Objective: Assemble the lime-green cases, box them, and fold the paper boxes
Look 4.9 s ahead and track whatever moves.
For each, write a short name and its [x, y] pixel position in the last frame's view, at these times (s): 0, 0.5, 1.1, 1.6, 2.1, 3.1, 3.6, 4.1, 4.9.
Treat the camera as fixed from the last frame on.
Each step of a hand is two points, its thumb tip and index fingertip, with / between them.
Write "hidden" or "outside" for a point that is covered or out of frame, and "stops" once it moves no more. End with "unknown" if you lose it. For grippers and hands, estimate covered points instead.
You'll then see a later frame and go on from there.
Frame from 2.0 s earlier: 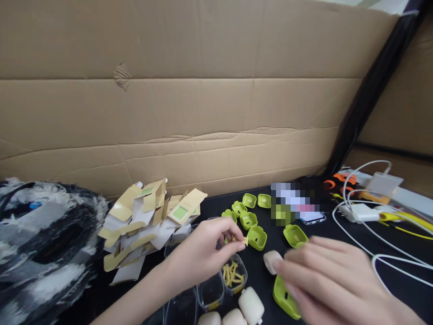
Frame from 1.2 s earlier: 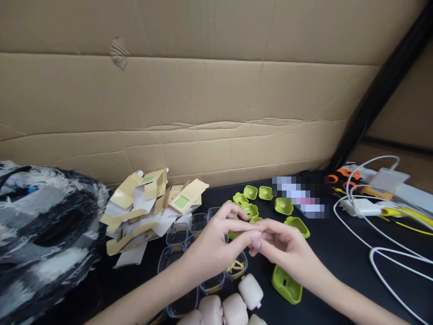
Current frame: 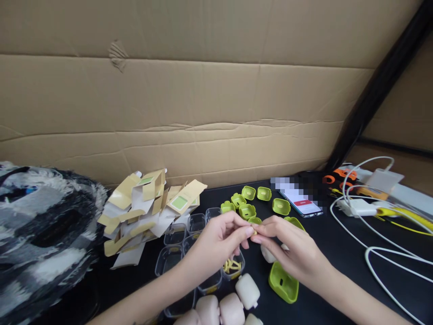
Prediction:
lime-green silicone case: [283, 283] [283, 283] [283, 283] [283, 282] [294, 239] [261, 256] [257, 262] [262, 256] [269, 253]
small yellow loop strap: [254, 231] [254, 231] [253, 229] [254, 233] [249, 230] hidden hidden hidden [261, 246]
left hand: [257, 229]/[252, 236] [260, 238]/[258, 240] [256, 235]/[260, 236] [253, 238]/[261, 238] [249, 234]/[252, 232] [255, 255]/[256, 258] [249, 260]/[248, 271] [264, 256]/[259, 263] [262, 255]/[268, 252]
right hand: [257, 238]/[255, 244] [260, 235]/[261, 246] [256, 232]/[254, 238] [289, 301]/[295, 271] [291, 253]/[297, 229] [258, 267]/[259, 238] [253, 277]/[252, 248] [260, 273]/[262, 243] [264, 268]/[272, 238]

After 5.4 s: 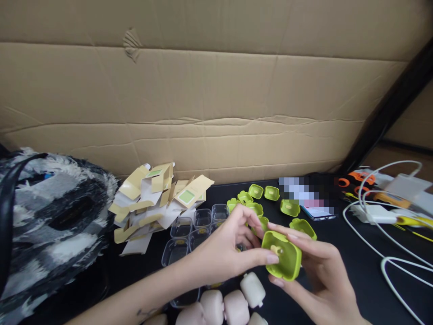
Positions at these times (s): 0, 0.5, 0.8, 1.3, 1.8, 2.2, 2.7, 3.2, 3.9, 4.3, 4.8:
lime-green silicone case: [281, 255] [278, 259] [278, 261] [278, 261] [273, 249] [263, 243] [258, 245] [270, 247] [279, 264] [278, 267] [274, 254]
small yellow loop strap: [276, 250] [275, 254] [274, 253] [273, 255] hidden hidden hidden hidden [277, 259] [278, 263] [270, 249]
left hand: [275, 262]/[266, 234] [288, 267]/[296, 251] [287, 267]/[297, 250] [299, 271]/[298, 256] [286, 261]/[275, 243] [277, 257]/[262, 237] [269, 256]/[277, 244] [280, 250]/[284, 243] [279, 258]/[288, 252] [277, 252]/[291, 259] [278, 254]/[276, 232]
right hand: [276, 272]/[291, 243] [273, 276]/[285, 247] [272, 276]/[285, 248] [272, 279]/[284, 248] [284, 264]/[282, 250] [284, 256]/[265, 246] [267, 253]/[256, 247] [297, 245]/[293, 221] [277, 255]/[283, 267] [276, 263]/[288, 269] [290, 248]/[278, 230]

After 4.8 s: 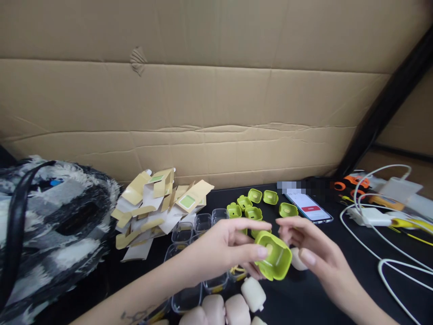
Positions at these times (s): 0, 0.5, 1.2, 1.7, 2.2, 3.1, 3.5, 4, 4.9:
lime-green silicone case: [273, 255] [278, 201] [273, 216] stops
lime-green silicone case: [261, 229] [261, 229] [261, 229] [261, 229] [261, 229] [261, 229] [261, 229] [261, 230] [273, 228]
small yellow loop strap: hidden hidden hidden hidden [236, 260] [245, 240] [262, 236] [252, 212] [254, 222]
left hand: [276, 254]/[275, 234] [237, 237]/[236, 239] [244, 265]/[242, 266] [240, 264]/[236, 266] [232, 259]/[229, 265] [239, 246]/[242, 245] [266, 245]/[265, 237] [259, 220]/[256, 213] [254, 226]/[262, 220]
right hand: [288, 249]/[276, 232] [280, 195]/[279, 196] [275, 210]/[270, 209] unknown

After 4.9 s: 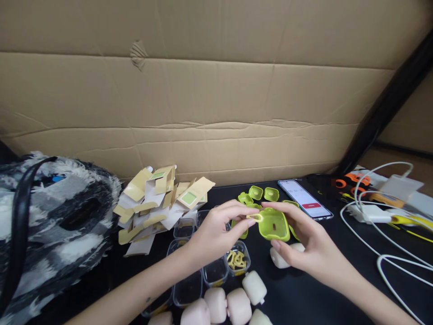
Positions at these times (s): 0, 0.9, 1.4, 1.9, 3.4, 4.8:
lime-green silicone case: [274, 224] [268, 243] [265, 244] [267, 248] [274, 247] [297, 202]
small yellow loop strap: [256, 218] [263, 242] [261, 241] [259, 241] [269, 239] hidden
left hand: [255, 222]/[263, 216] [262, 244]/[267, 243] [261, 239]/[258, 239] [266, 242]/[266, 249] [269, 248]/[267, 251] [235, 217]/[255, 201]
right hand: [273, 238]/[265, 209] [266, 255]/[259, 227] [262, 257]/[257, 228] [262, 263]/[259, 229] [268, 266]/[274, 230] [287, 210]/[285, 194]

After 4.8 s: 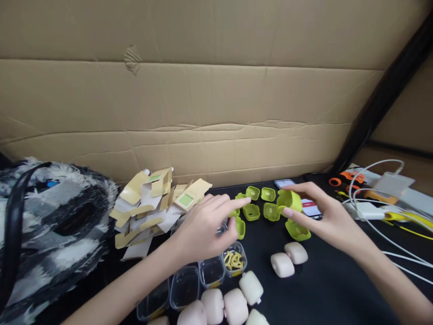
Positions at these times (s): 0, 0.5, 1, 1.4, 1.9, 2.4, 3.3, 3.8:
lime-green silicone case: [290, 202] [270, 224] stops
lime-green silicone case: [239, 227] [239, 227] [236, 228] [250, 212] [263, 218] [255, 225] [260, 224] [256, 227]
small yellow loop strap: hidden hidden hidden [244, 249] [238, 213] [234, 211] [240, 217] [243, 220]
left hand: [230, 218]/[250, 202] [231, 247]/[232, 251] [236, 257]/[235, 265] [238, 248]/[240, 247] [244, 218]/[238, 217] [243, 218]/[243, 213] [242, 221]/[246, 215] [245, 225]/[249, 222]
right hand: [282, 210]/[280, 195] [277, 226]/[263, 214] [243, 237]/[242, 222] [258, 223]/[253, 204] [265, 231]/[268, 210] [260, 240]/[261, 217] [260, 235]/[263, 212] [258, 238]/[256, 213]

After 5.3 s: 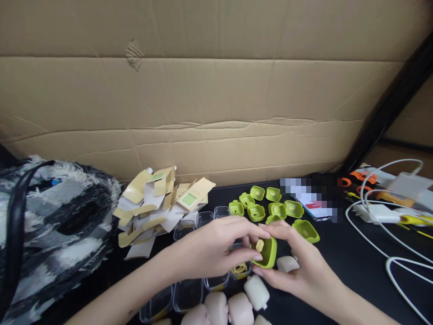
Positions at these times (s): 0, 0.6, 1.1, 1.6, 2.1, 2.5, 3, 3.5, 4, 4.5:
lime-green silicone case: [265, 251] [262, 252] [261, 256] [267, 241] [266, 239] [265, 238] [259, 240] [253, 241] [269, 215] [265, 232]
small yellow loop strap: [260, 246] [255, 247] [255, 249] [266, 239] [263, 234] [262, 234] [265, 227] [267, 220] [269, 215] hidden
left hand: [258, 252]/[270, 246] [250, 248]/[253, 253] [256, 251]/[260, 259] [264, 240]/[257, 226] [275, 242]/[272, 222] [275, 242]/[277, 228] [266, 239]/[264, 233] [260, 238]/[253, 232] [245, 221]/[247, 210] [236, 264]/[242, 269]
right hand: [258, 263]/[261, 235] [256, 268]/[258, 239] [256, 272]/[255, 243] [265, 257]/[269, 229] [266, 251]/[267, 226] [265, 255]/[266, 225] [266, 253]/[266, 230] [264, 255]/[261, 235] [274, 231]/[276, 206] [274, 239]/[258, 226]

